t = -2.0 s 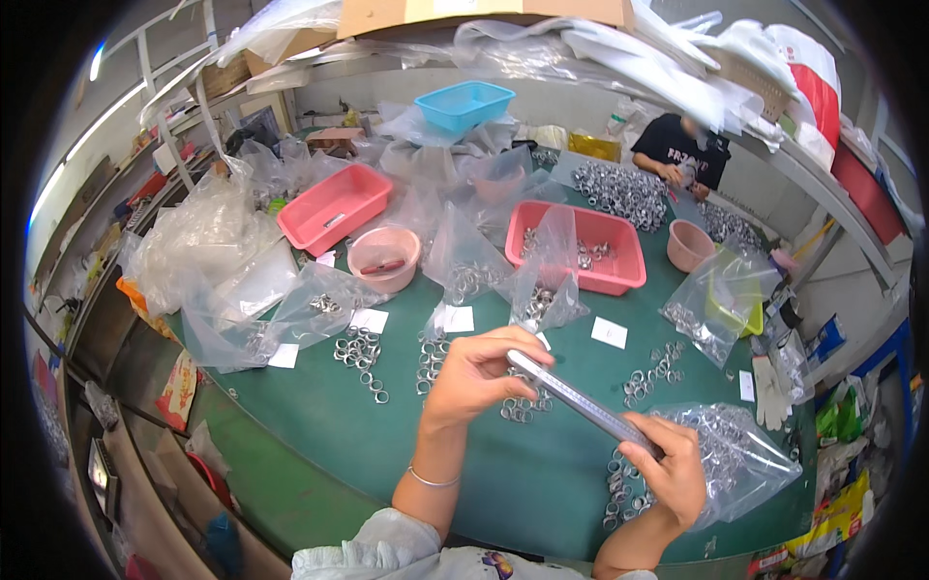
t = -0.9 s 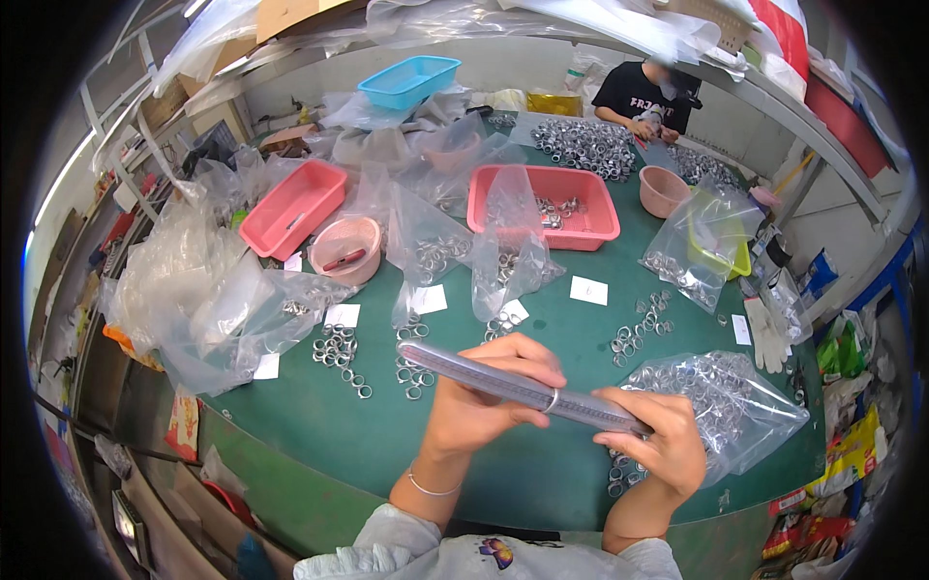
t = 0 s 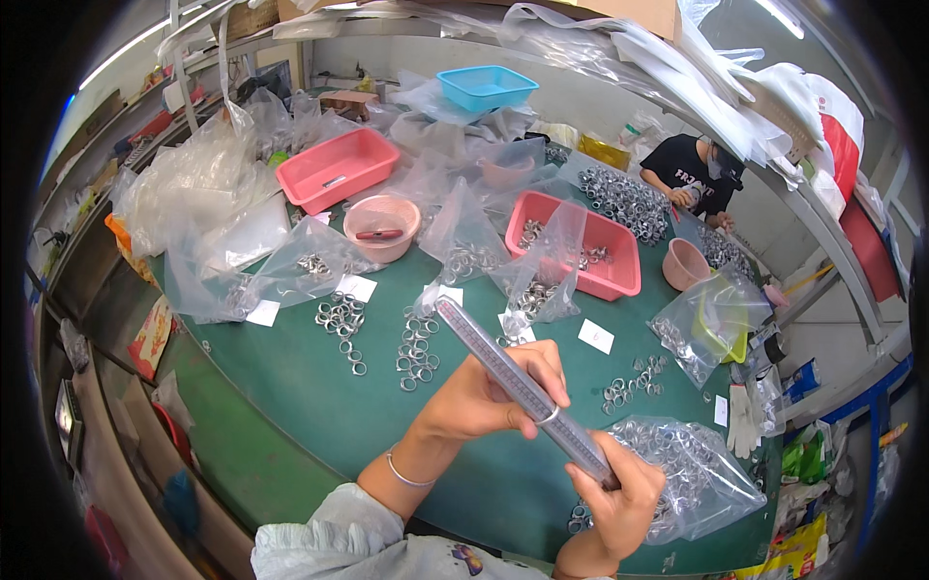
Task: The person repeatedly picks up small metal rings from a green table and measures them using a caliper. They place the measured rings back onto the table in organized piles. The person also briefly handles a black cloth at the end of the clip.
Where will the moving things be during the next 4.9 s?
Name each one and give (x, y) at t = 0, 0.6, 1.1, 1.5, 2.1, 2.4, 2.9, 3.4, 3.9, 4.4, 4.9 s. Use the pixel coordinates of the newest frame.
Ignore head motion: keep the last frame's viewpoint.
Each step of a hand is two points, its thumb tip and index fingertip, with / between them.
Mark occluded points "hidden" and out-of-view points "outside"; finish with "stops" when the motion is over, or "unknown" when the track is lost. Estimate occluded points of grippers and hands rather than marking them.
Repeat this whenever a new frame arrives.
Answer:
tapered metal ring sizing stick: (528, 393) (539, 388) (554, 383) (558, 384) (548, 383) (545, 369) (577, 384) (630, 377) (608, 384) (598, 383) (644, 387)
small silver ring: (549, 416) (552, 412) (559, 390) (561, 382) (560, 394) (560, 389) (506, 305) (513, 416) (472, 428) (352, 354) hidden
left hand: (534, 447)/(559, 401) (536, 434)/(574, 399) (540, 403)/(573, 387) (536, 389)/(577, 378) (544, 415)/(577, 388) (557, 400)/(570, 374) (492, 295)/(521, 292) (521, 426)/(530, 414) (472, 436)/(481, 421) (355, 363)/(355, 348) (493, 435)/(503, 412)
right hand: (565, 468)/(591, 437) (567, 478)/(596, 448) (578, 494)/(601, 449) (585, 501)/(597, 451) (569, 482)/(594, 440) (556, 463)/(584, 437) (601, 465)/(622, 439) (615, 427)/(601, 423) (589, 418)/(575, 415) (579, 418)/(565, 414) (621, 416)/(608, 411)

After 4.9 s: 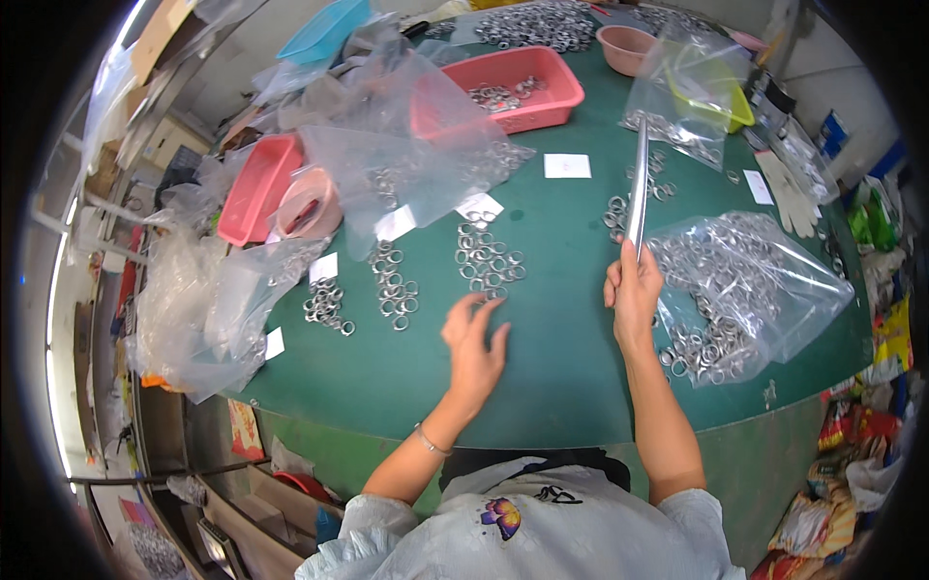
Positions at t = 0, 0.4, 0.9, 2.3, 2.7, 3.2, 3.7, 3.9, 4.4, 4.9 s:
tapered metal ring sizing stick: (639, 196) (729, 196) (738, 194) (492, 234) (462, 257) (452, 295) (439, 303) (432, 308) (423, 331) (423, 311)
small silver ring: hidden hidden (636, 273) (378, 206) (431, 271) (440, 300) (439, 304) (432, 309) (429, 330) (430, 309)
left hand: (506, 328)/(499, 301) (638, 288)/(633, 254) (634, 284)/(637, 267) (385, 218)/(383, 194) (422, 282)/(368, 223) (447, 342)/(448, 260) (458, 344)/(442, 266) (452, 352)/(433, 271) (454, 358)/(429, 294) (450, 340)/(426, 282)
right hand: (628, 242)/(614, 243) (704, 238)/(691, 230) (703, 239)/(696, 237) (552, 310)/(549, 266) (548, 338)/(542, 275) (564, 345)/(555, 274) (550, 333)/(547, 277) (546, 336)/(542, 279) (540, 354)/(533, 296) (539, 337)/(531, 279)

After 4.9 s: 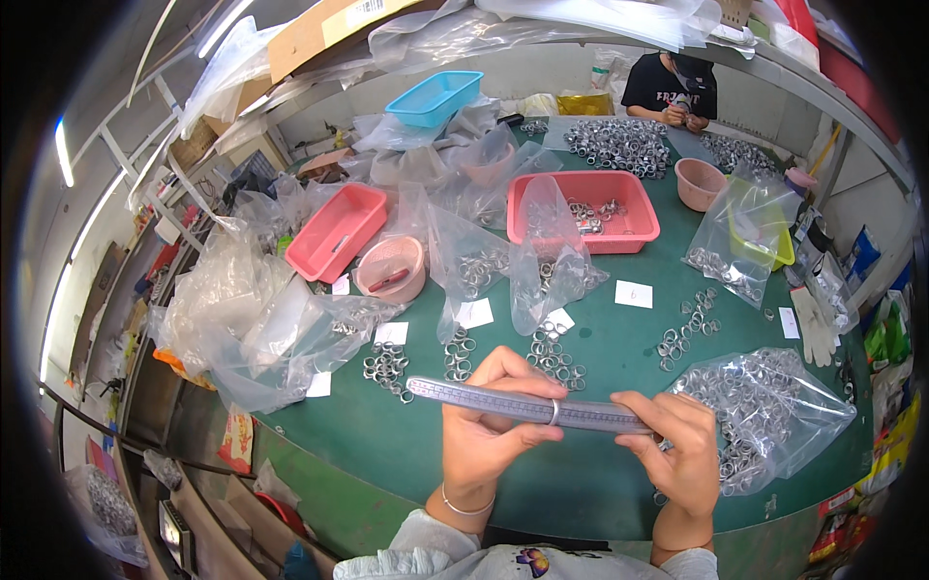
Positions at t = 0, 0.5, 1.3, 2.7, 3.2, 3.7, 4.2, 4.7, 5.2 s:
tapered metal ring sizing stick: (530, 409) (539, 405) (541, 415) (552, 381) (597, 428) (580, 471) (563, 503) (574, 504) (569, 511)
small silver ring: (555, 412) (564, 408) (564, 417) (563, 395) (464, 376) (530, 412) (583, 379) (482, 430) (346, 412)
left hand: (565, 437)/(557, 391) (573, 434)/(565, 389) (574, 448)/(569, 391) (563, 406)/(571, 365) (475, 380)/(474, 363) (533, 419)/(530, 402) (578, 385)/(581, 369) (487, 434)/(480, 419) (350, 411)/(342, 406)
right hand: (616, 442)/(622, 399) (625, 443)/(631, 399) (624, 449)/(630, 406) (618, 446)/(635, 407) (657, 470)/(663, 448) (630, 498)/(642, 466) (622, 521)/(633, 497) (636, 525)/(641, 491) (630, 527)/(631, 494)

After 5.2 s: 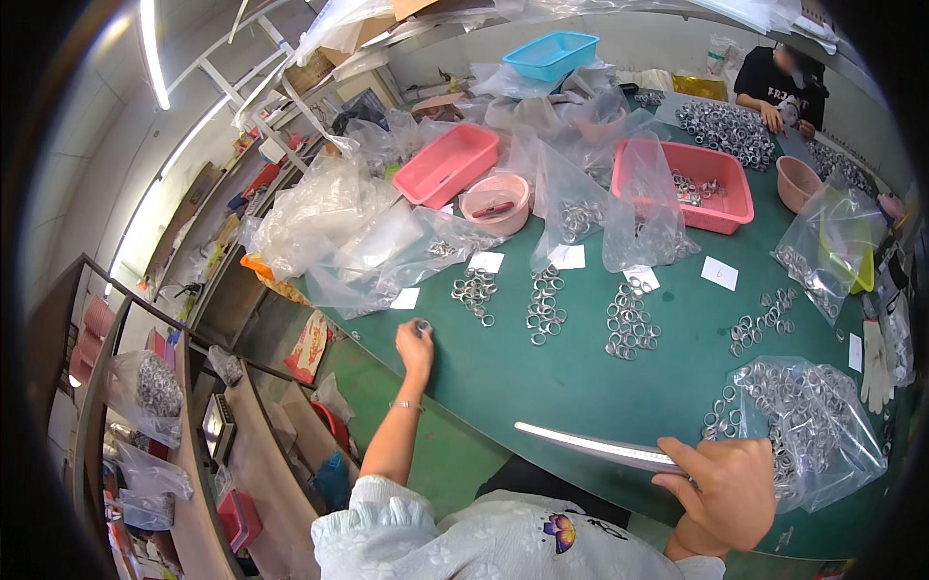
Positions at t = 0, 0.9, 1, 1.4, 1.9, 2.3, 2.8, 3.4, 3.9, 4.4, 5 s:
tapered metal ring sizing stick: (610, 451) (810, 271) (814, 278) (771, 284) (693, 308) (677, 304) (639, 330) (630, 337) (623, 340) (662, 313) (638, 389)
small silver ring: hidden (727, 391) (731, 396) (697, 294) (634, 246) (676, 299) (674, 338) (672, 347) (668, 350) (674, 320) (640, 308)
left hand: (428, 329)/(421, 323) (723, 404)/(733, 379) (728, 406)/(733, 388) (688, 294)/(693, 291) (623, 254)/(619, 238) (656, 317)/(667, 262) (669, 369)/(681, 323) (668, 380)/(681, 332) (665, 389)/(678, 341) (667, 336)/(686, 311) (623, 313)/(636, 305)
right hand: (660, 487)/(672, 451) (803, 348)/(805, 337) (803, 343)/(804, 334) (764, 349)/(766, 336) (722, 361)/(730, 337) (712, 371)/(734, 336) (698, 396)/(722, 353) (692, 403)/(717, 355) (690, 404)/(712, 359) (687, 388)/(716, 355) (676, 460)/(702, 420)

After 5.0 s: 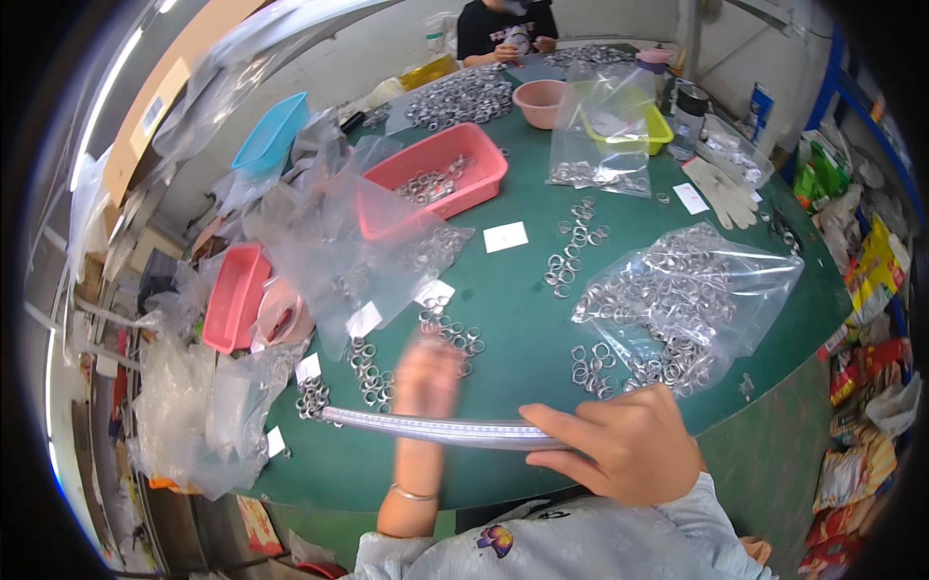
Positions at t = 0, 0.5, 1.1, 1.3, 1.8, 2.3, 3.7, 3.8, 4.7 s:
tapered metal ring sizing stick: (450, 432) (461, 485) (470, 518) (441, 529) outside hidden (450, 303) (458, 307) (433, 347)
small silver ring: (434, 335) (446, 377) (383, 392) hidden hidden hidden hidden hidden hidden
small silver ring: hidden hidden hidden hidden (576, 346) (573, 345) (321, 310) (314, 317) (402, 356)
left hand: (423, 350)/(431, 333) (457, 384)/(451, 368) (416, 400)/(401, 384) (510, 412)/(503, 391) (570, 355)/(582, 340) (570, 355)/(575, 337) (315, 332)/(318, 291) (303, 342)/(308, 299) (404, 374)/(399, 336)
right hand: (540, 461)/(536, 416) (545, 493)/(535, 456) (553, 520)/(536, 487) (525, 530)/(503, 497) outside outside (528, 357)/(516, 318) (529, 362)/(523, 318) (508, 378)/(502, 322)

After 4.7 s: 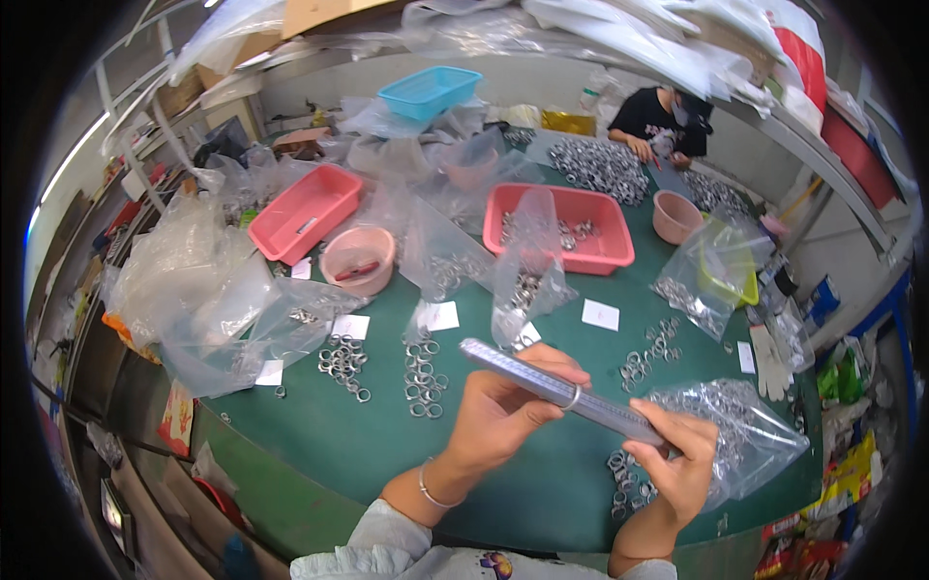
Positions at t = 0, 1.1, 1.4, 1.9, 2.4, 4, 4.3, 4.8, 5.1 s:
tapered metal ring sizing stick: (566, 394) (546, 418) (541, 422) (527, 426) (530, 430) (558, 412) (558, 367) (470, 477) (487, 453)
small silver ring: (575, 397) (567, 421) (563, 427) (553, 432) (559, 436) (571, 418) (559, 375) (492, 487) (336, 449)
left hand: (570, 414)/(580, 379) (573, 448)/(582, 403) (565, 461)/(578, 410) (564, 462)/(566, 414) (569, 470)/(574, 417) (579, 435)/(580, 406) (556, 381)/(567, 367) (514, 499)/(506, 470) (326, 450)/(345, 419)
right hand: (621, 447)/(641, 402) (612, 447)/(623, 412) (598, 456)/(603, 420) (602, 446)/(601, 416) (600, 448)/(602, 420) (604, 449)/(611, 425) (591, 426)/(600, 411) (543, 503)/(528, 497) (539, 481)/(549, 459)

